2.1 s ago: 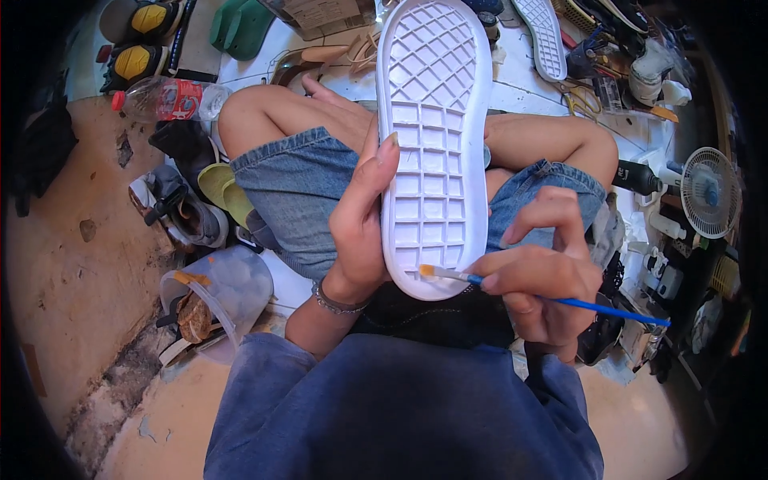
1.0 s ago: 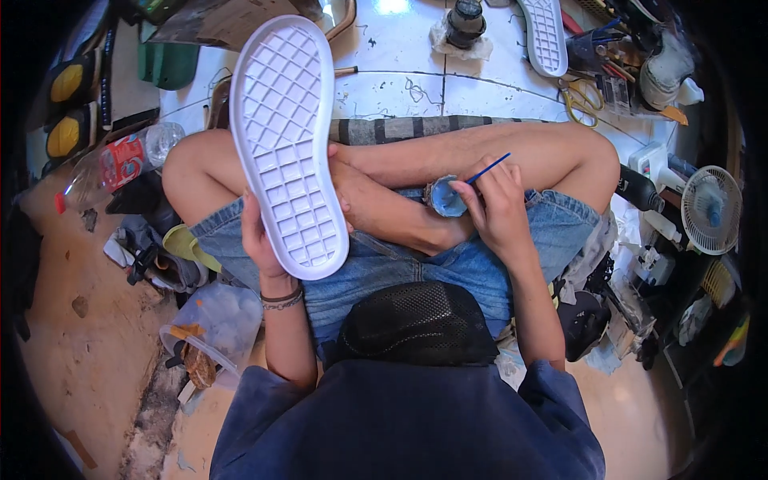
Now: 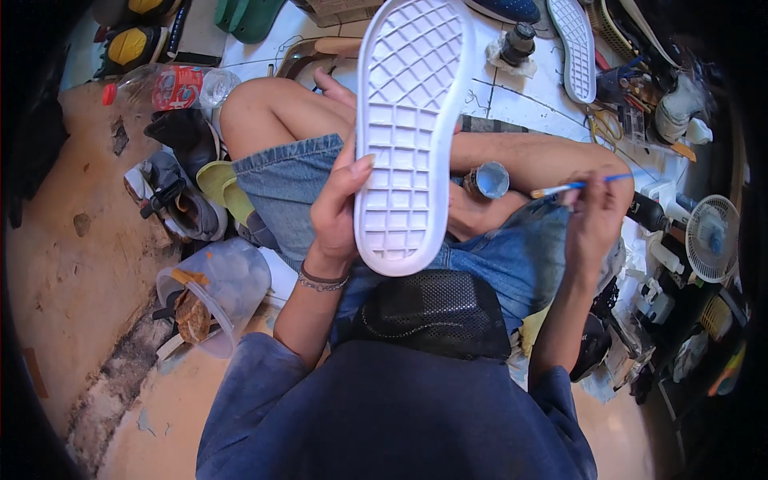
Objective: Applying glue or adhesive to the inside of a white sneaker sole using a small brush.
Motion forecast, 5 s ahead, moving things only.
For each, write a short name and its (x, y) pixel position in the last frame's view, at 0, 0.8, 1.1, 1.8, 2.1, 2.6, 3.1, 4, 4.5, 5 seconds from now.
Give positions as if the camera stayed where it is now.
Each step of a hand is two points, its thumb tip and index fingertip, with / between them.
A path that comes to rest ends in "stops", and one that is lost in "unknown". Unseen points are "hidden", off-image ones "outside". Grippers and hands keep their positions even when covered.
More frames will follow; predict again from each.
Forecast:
white sneaker sole: (406, 132) (466, 185) (465, 183) (447, 182) (450, 187) (363, 121) (366, 116) (379, 152) (423, 131) (437, 173)
small blue paintbrush: (582, 185) (564, 355) (576, 345) (590, 323) (541, 336) (539, 166) (517, 175) (494, 170) (599, 186) (550, 322)
left hand: (357, 160)/(395, 118) (369, 207)/(401, 142) (359, 215)/(384, 151) (379, 200)/(415, 168) (351, 185)/(423, 168) (320, 149)/(370, 123) (317, 145)/(368, 119) (360, 174)/(405, 151) (352, 157)/(429, 142) (350, 186)/(414, 143)
right hand: (589, 174)/(581, 180) (502, 345)/(518, 323) (510, 368)/(521, 332) (473, 341)/(477, 321) (477, 333)/(484, 330) (512, 177)/(528, 173) (495, 183)/(510, 182) (494, 163)/(504, 167) (572, 182)/(572, 181) (497, 328)/(506, 302)

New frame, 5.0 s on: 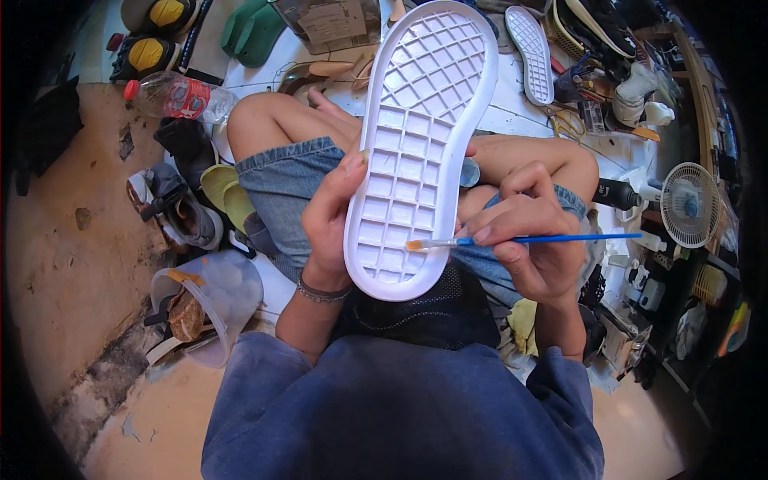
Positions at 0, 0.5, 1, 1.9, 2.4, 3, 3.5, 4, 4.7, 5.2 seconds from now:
white sneaker sole: (414, 150) (413, 150) (420, 156) (418, 165) (417, 163) (424, 169) (417, 162) (423, 182) (374, 138) (386, 146)
small blue paintbrush: (526, 240) (541, 260) (523, 249) (547, 245) (532, 179) (522, 254) (524, 233) (542, 177) (485, 171) (494, 163)
left hand: (346, 156)/(395, 132) (350, 160)/(398, 122) (327, 156)/(378, 133) (339, 152)/(402, 135) (350, 151)/(396, 125) (366, 156)/(410, 134) (350, 149)/(402, 128) (352, 157)/(422, 163) (326, 158)/(382, 139) (334, 170)/(385, 147)
right hand: (479, 254)/(482, 229) (472, 266)/(471, 243) (471, 256)/(483, 227) (462, 258)/(468, 230) (472, 223)/(480, 207) (452, 249)/(461, 228) (467, 252)/(469, 227) (464, 226)/(473, 207) (469, 176)/(480, 175) (484, 165)/(492, 171)

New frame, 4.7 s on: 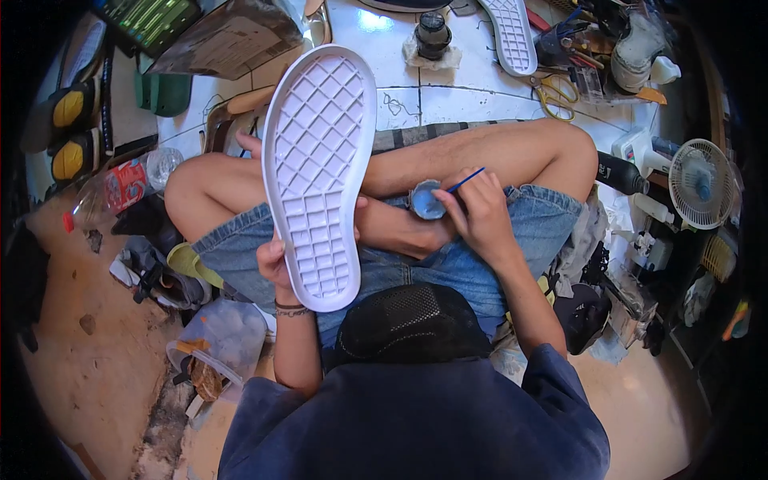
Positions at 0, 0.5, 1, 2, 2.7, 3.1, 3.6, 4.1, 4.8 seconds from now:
white sneaker sole: (314, 190) (330, 197) (380, 279) (389, 293) (384, 317) (372, 303) (379, 298) (371, 309) (372, 318)
small blue paintbrush: (457, 186) (468, 176) (495, 344) (510, 389) (534, 391) (521, 391) (493, 294) (507, 372) (497, 337)
left hand: (267, 241)/(328, 179) (279, 253)/(332, 190) (314, 291)/(358, 206) (280, 274)/(345, 229) (322, 336)/(350, 228) (324, 319)/(334, 218) (307, 317)/(347, 226) (301, 331)/(341, 229) (334, 349)/(327, 228)
right hand: (439, 196)/(452, 191) (455, 182)/(466, 185) (460, 357)/(456, 337) (438, 376)/(442, 374) (439, 379)/(451, 368) (427, 378)/(436, 363) (446, 314)/(442, 295) (420, 364)/(431, 350) (417, 341)/(426, 340)

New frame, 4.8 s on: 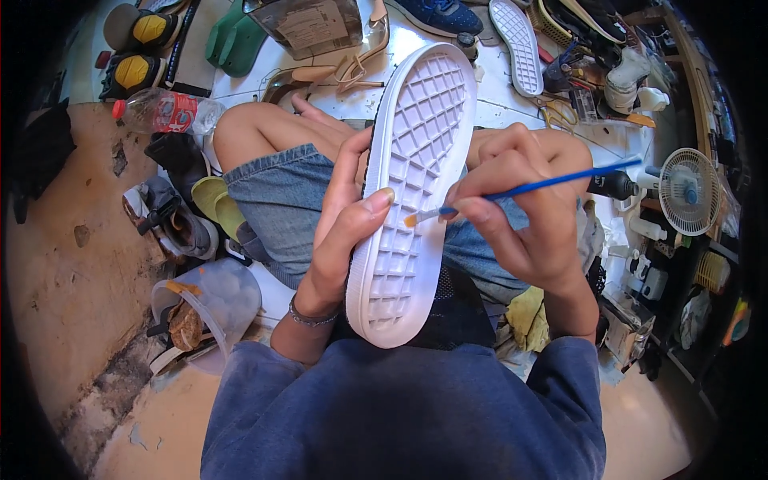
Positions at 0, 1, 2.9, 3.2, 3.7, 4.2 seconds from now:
white sneaker sole: (412, 196) (406, 207) (345, 136) (375, 156) (410, 209) (411, 219)
small blue paintbrush: (523, 188) (559, 175) (470, 171) (494, 161) (525, 202) (533, 235)
left hand: (381, 195)/(385, 128) (312, 165)/(385, 143) (289, 122)/(355, 107) (314, 132)/(385, 129) (345, 163)/(408, 156) (339, 172)/(409, 151)
right hand: (454, 206)/(465, 192) (485, 194)/(500, 169) (454, 177)/(464, 174) (473, 168)/(481, 173) (481, 219)/(488, 194) (480, 228)/(487, 211)

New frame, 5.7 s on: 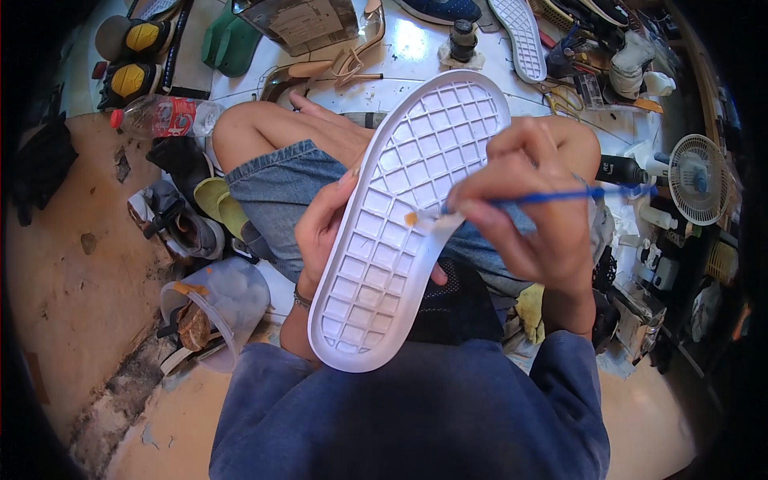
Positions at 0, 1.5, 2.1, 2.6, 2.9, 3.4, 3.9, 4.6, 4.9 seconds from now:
white sneaker sole: (402, 221) (346, 155) (384, 201) (402, 233) (404, 236) (409, 229) stops
small blue paintbrush: (530, 199) (474, 163) (501, 158) (532, 235) (535, 240) (537, 226) (534, 225) (543, 201) (542, 224)
left hand: (326, 164)/(420, 159) (263, 160)/(328, 123) (315, 178)/(373, 118) (336, 206)/(395, 119) (339, 212)/(399, 123) (367, 224)/(387, 119) (370, 230)/(388, 120) (377, 229)/(379, 121) (371, 224)/(380, 118)
right hand: (469, 186)/(473, 178) (458, 172)/(467, 165) (489, 155)/(497, 163) (490, 232)/(495, 219) (488, 229)/(492, 220) (483, 225)/(490, 214) (478, 226)/(486, 212) (483, 209)/(490, 197) (478, 225)/(486, 212)

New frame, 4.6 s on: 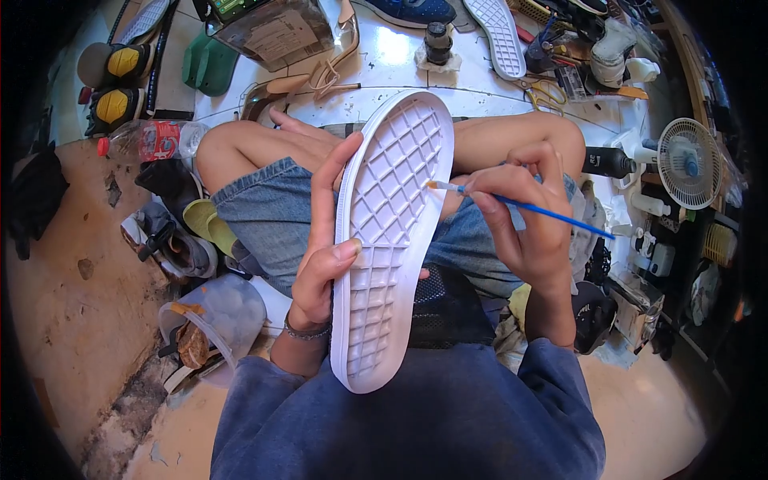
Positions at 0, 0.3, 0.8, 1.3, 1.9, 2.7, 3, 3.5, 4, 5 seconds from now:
white sneaker sole: (386, 240) (384, 241) (326, 199) (330, 168) (371, 221) (374, 232) (376, 230) (373, 230) (371, 232) (361, 228)
small blue paintbrush: (522, 205) (522, 229) (461, 158) (485, 150) (575, 155) (556, 220) (512, 257) (517, 177) (496, 229) (501, 182)
left hand: (348, 249)/(351, 136) (343, 244)/(351, 133) (283, 200)/(289, 132) (261, 171)/(303, 117) (292, 214)/(366, 155) (298, 235)/(345, 123) (311, 238)/(334, 121) (323, 241)/(327, 124) (324, 251)/(319, 129) (310, 245)/(306, 129)
right hand: (461, 217)/(467, 204) (457, 234)/(463, 220) (446, 166)/(457, 163) (455, 157)/(464, 157) (561, 137)/(552, 139) (476, 215)/(484, 201) (457, 225)/(460, 210) (457, 171)/(465, 157) (432, 206)/(444, 196) (438, 175)/(451, 161)

